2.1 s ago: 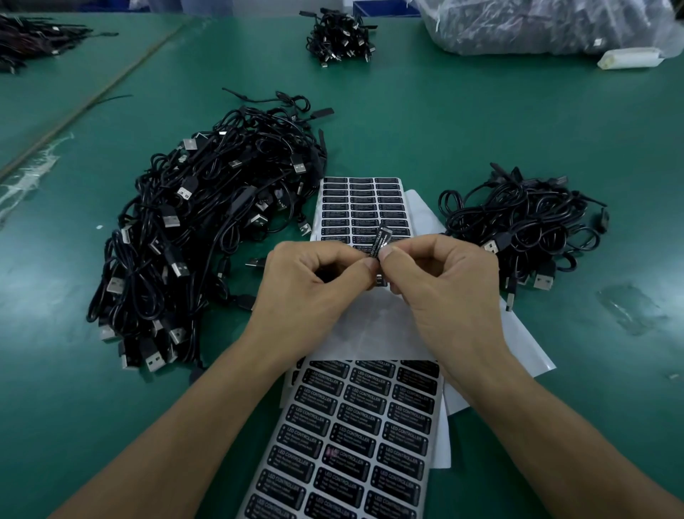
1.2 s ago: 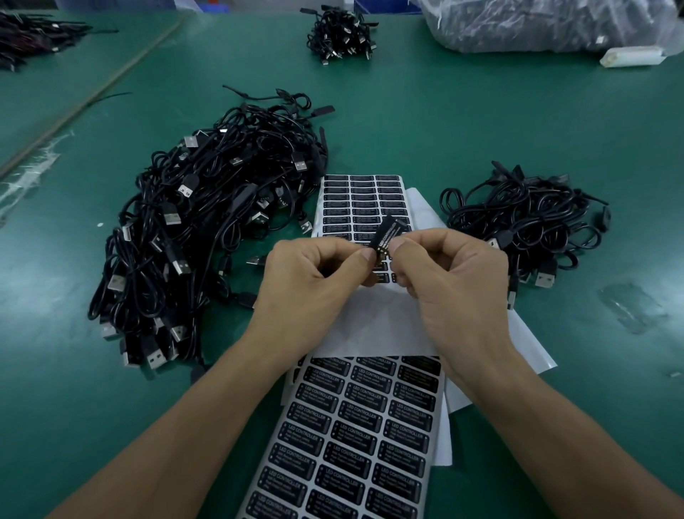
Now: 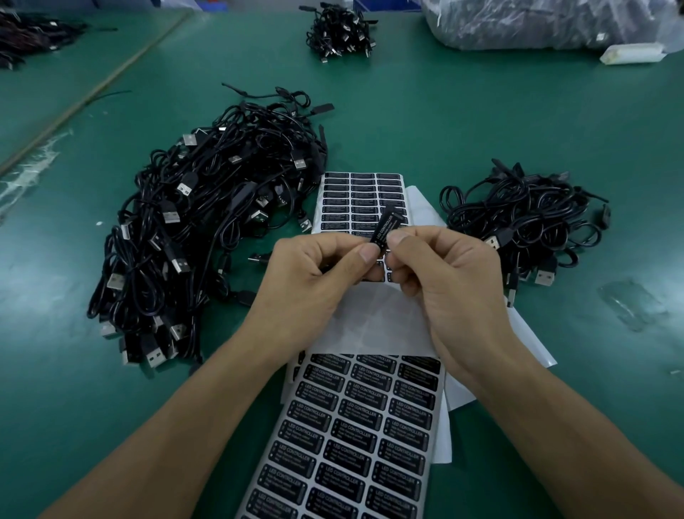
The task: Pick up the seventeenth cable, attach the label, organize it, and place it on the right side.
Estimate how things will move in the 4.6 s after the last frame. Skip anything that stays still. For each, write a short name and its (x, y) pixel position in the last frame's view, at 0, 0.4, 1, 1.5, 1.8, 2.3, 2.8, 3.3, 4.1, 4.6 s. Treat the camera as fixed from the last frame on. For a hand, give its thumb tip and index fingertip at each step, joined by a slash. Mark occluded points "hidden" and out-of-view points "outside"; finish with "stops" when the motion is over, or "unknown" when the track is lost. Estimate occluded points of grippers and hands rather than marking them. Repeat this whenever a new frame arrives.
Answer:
black USB cable: (375, 241) (376, 242) (378, 245) (377, 249) (372, 251) (370, 253) (374, 250) (362, 236) (514, 212) hidden
small black label: (388, 227) (387, 229) (388, 229) (386, 234) (383, 238) (385, 232) (383, 243) (392, 212) hidden hidden
left hand: (373, 249)/(387, 255) (375, 251)/(386, 262) (375, 252)/(388, 259) (376, 255)/(390, 263) (374, 259)/(386, 274) (369, 254)/(383, 268) (377, 253)/(380, 272) (385, 219)/(392, 217) (266, 208)/(267, 190) (255, 223)/(247, 212)
right hand: (386, 235)/(383, 253) (386, 236)/(382, 249) (389, 235)/(386, 250) (385, 243)/(383, 258) (379, 248)/(378, 255) (373, 238)/(399, 253) (389, 226)/(382, 229) (324, 296)/(335, 270) (533, 153)/(529, 193) (504, 172)/(498, 164)

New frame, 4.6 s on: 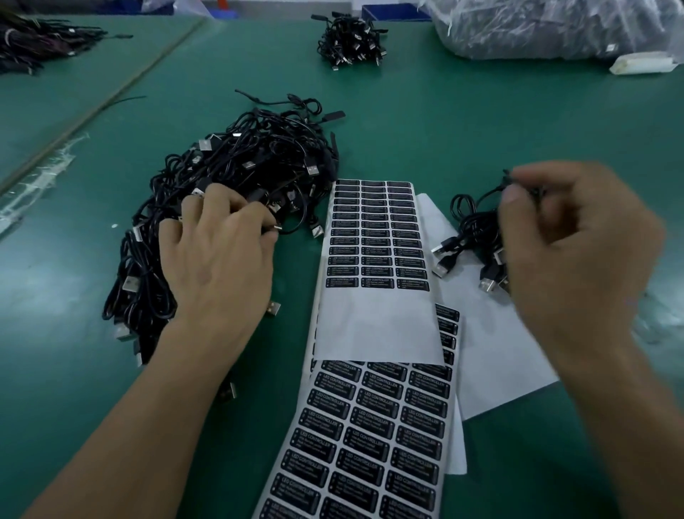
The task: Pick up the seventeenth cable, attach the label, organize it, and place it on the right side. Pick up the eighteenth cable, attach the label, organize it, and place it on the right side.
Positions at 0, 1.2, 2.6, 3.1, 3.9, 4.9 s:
black USB cable: hidden (368, 260) (375, 246) (359, 251) (370, 259) (375, 265)
left hand: (268, 227)/(261, 216) (315, 187)/(329, 197) (360, 231)/(362, 261) (388, 252)/(356, 269) (425, 297)/(380, 273) (410, 292)/(380, 282)
right hand: (521, 181)/(514, 173) (370, 276)/(372, 274) (371, 316)/(412, 279) (408, 282)/(410, 282) (410, 275)/(412, 306) (401, 278)/(393, 295)

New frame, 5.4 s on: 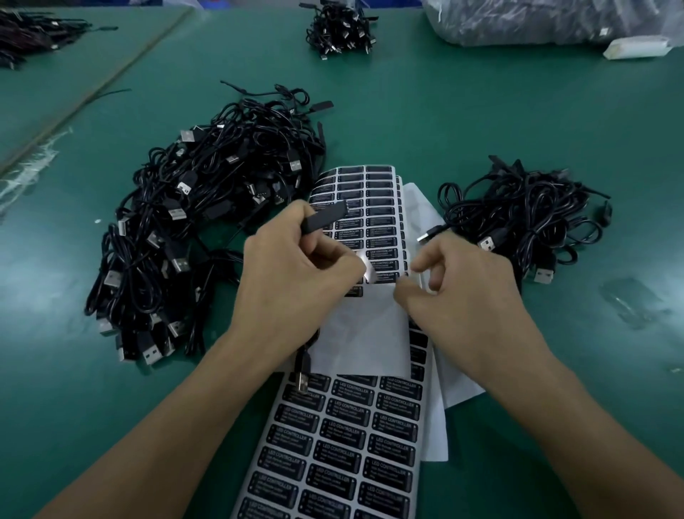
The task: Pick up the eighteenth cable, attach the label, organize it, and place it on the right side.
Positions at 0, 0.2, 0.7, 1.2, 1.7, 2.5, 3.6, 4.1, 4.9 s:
black USB cable: (315, 225) (313, 222) (315, 221) (321, 224) (326, 230) (363, 238) (367, 234) (371, 242) (375, 245)
small black label: (366, 268) (367, 266) (373, 249) (374, 240) (376, 254) (413, 174) (384, 223) stops
left hand: (357, 259)/(338, 253) (361, 261)/(313, 253) (360, 245)/(337, 254) (370, 252)/(359, 250) (369, 266)/(329, 257) (358, 232)/(362, 258) (357, 232)/(372, 267) (369, 247)/(380, 275) (374, 248)/(382, 281)
right hand: (399, 280)/(409, 280) (364, 284)/(387, 278) (375, 260)/(370, 271) (375, 249)/(369, 250) (379, 246)/(379, 257) (384, 231)/(410, 180) (388, 232)/(385, 238) stops

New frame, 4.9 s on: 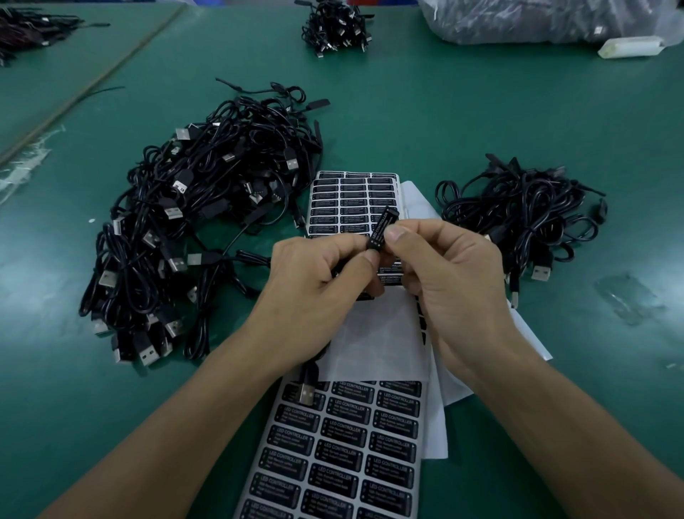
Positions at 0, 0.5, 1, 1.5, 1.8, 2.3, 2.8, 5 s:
black USB cable: (372, 244) (373, 245) (372, 242) (374, 242) (377, 242) (377, 238) (377, 240) (451, 259)
left hand: (371, 247)/(380, 279) (372, 250)/(380, 284) (369, 245)/(381, 280) (370, 244)/(382, 278) (374, 245)/(385, 276) (373, 243)/(389, 274) (373, 242)/(389, 277) (440, 258)/(436, 218)
right hand: (388, 233)/(385, 238) (389, 233)/(386, 240) (384, 233)/(383, 241) (387, 233)/(384, 245) (388, 233)/(385, 242) (388, 229)/(385, 236) (386, 231)/(388, 237) (359, 281)/(342, 273)

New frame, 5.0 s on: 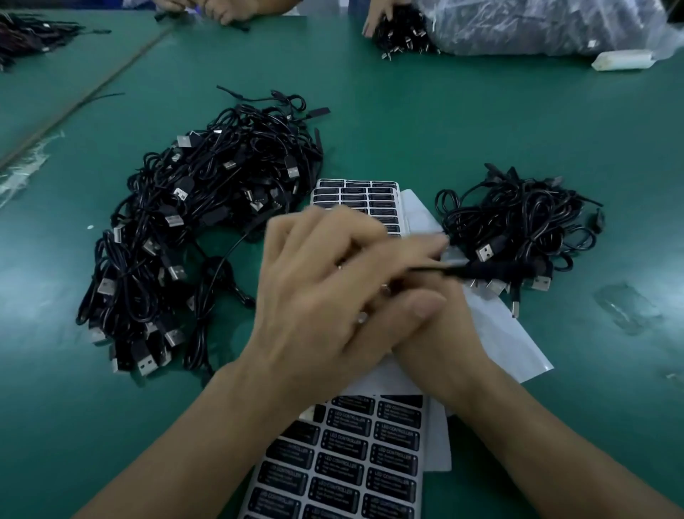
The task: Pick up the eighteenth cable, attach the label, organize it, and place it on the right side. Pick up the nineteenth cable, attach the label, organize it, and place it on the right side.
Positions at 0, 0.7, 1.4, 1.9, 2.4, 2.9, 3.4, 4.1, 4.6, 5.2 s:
black USB cable: (454, 271) (520, 209) hidden hidden hidden hidden hidden hidden hidden hidden
black USB cable: hidden (317, 327) (281, 292) (283, 296) (328, 275) (344, 246) (350, 248) (342, 252) (338, 251) (332, 250)
small black label: hidden (348, 297) (348, 297) (348, 297) (348, 297) (348, 297) (348, 297) (348, 297) (348, 297) (359, 287)
partly used sheet of black labels: (361, 286) (361, 286) (361, 286) (361, 286) (361, 286) (354, 280) (363, 273) (364, 271) (364, 269) (361, 274)
left hand: (445, 271)/(440, 229) (321, 259)/(317, 247) (303, 257)/(328, 265) (321, 267)/(302, 307) (369, 255)/(363, 259) (350, 248)/(341, 262) (357, 255)/(350, 265) (391, 297)/(348, 276) (388, 295)/(351, 271) (377, 285)/(350, 275)
right hand: (361, 291)/(344, 283) (540, 152)/(544, 183) (360, 257)/(358, 205) (381, 252)/(379, 239) (376, 247)/(370, 257) (343, 301)/(383, 233) (367, 287)/(392, 250) (389, 267)/(413, 204) (382, 271)/(398, 194) (377, 279)/(390, 204)

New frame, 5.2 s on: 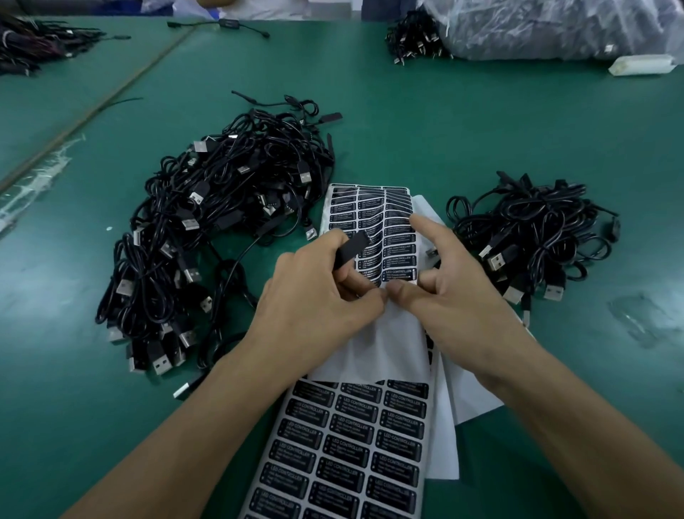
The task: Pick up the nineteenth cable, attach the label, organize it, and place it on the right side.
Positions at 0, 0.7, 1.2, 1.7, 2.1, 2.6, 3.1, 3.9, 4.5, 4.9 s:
black USB cable: (345, 254) (295, 229) (309, 233) (316, 234) (320, 237) (324, 235) (356, 229) (385, 255) (377, 253) (377, 257)
small black label: (374, 291) (367, 271) (371, 272) (376, 271) (382, 264) (382, 263) (397, 240) (408, 217) (387, 241) (386, 247)
left hand: (390, 289)/(363, 279) (343, 261)/(301, 257) (350, 266)/(312, 261) (363, 263)/(319, 259) (370, 260)/(325, 259) (371, 270)/(327, 262) (355, 235)/(365, 257) (381, 271)/(385, 267) (381, 273)/(387, 260) (379, 277)/(388, 263)
right hand: (389, 283)/(403, 209) (378, 288)/(392, 216) (357, 306)/(371, 266) (374, 284)/(379, 274) (384, 269)/(381, 269) (381, 261)/(380, 268) (398, 245)/(399, 250) (403, 233)/(412, 223) (395, 244)/(387, 245) (393, 246)/(385, 250)

